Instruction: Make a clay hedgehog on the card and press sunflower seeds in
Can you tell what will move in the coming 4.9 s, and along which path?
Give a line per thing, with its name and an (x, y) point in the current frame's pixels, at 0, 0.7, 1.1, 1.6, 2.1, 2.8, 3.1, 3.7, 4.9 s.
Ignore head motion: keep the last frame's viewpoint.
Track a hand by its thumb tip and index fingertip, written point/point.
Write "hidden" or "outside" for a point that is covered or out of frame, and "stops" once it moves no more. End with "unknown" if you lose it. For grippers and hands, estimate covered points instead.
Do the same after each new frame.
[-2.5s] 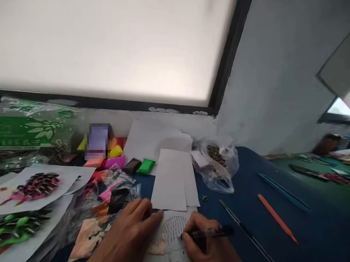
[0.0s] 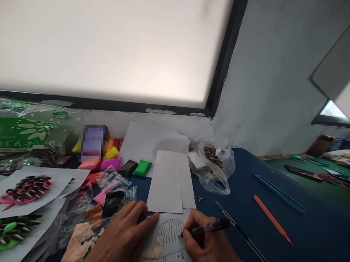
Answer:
black pen: (206, 229) (209, 224) (207, 225) (208, 226) (212, 222) (209, 225) (209, 224) (213, 220) (211, 222)
right hand: (181, 233)/(187, 236) (183, 229)/(192, 233) (183, 230)/(190, 234) (182, 232)/(189, 233) (187, 228)/(194, 231) (185, 230)/(192, 232) (186, 233)/(192, 233) (189, 226)/(197, 228) (188, 228)/(196, 230)

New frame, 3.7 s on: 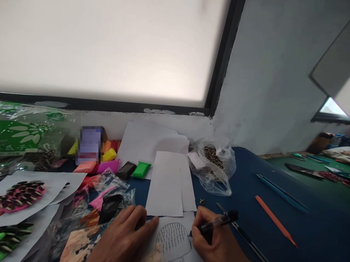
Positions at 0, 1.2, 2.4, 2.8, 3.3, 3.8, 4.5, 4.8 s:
black pen: (214, 223) (213, 225) (195, 246) (193, 246) (194, 247) (194, 247) (198, 244) (197, 244)
left hand: (149, 234)/(160, 220) (147, 232)/(161, 219) (147, 226)/(157, 228) (147, 227)/(157, 229) (147, 226)/(159, 225) (147, 226)/(156, 230) (148, 225)/(159, 224) (147, 226)/(158, 225)
right hand: (190, 230)/(198, 232) (189, 233)/(198, 234) (168, 253)/(174, 258) (166, 254)/(172, 258) (167, 255)/(175, 258) (166, 255)/(174, 258) (170, 247)/(179, 253) (167, 250)/(177, 254)

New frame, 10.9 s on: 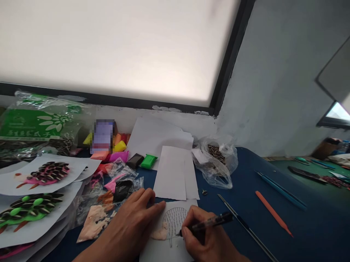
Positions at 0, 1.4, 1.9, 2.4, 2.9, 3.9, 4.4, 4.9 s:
black pen: (206, 225) (206, 222) (206, 222) (206, 223) (206, 223) (206, 223) (211, 217) (208, 219)
right hand: (181, 232)/(186, 234) (182, 226)/(188, 228) (182, 227)/(188, 230) (181, 230)/(188, 231) (183, 229)/(188, 230) (183, 230)/(188, 231) (186, 222)/(194, 225) (185, 224)/(191, 227)

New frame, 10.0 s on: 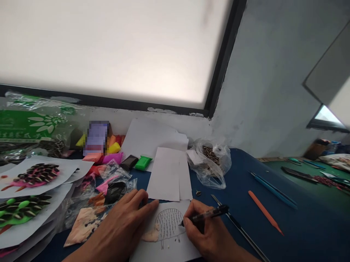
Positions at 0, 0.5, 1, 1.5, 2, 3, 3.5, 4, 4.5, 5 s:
black pen: (205, 216) (203, 216) (204, 217) (203, 217) (207, 214) (206, 214) (210, 211) (208, 212) (208, 213) (210, 214)
right hand: (180, 221)/(188, 225) (180, 222)/(187, 225) (181, 221)/(188, 226) (181, 223)/(189, 225) (185, 218)/(192, 223) (183, 222)/(191, 225) (188, 217)/(195, 221) (187, 219)/(193, 223) (187, 219)/(193, 222) (188, 220)/(194, 225)

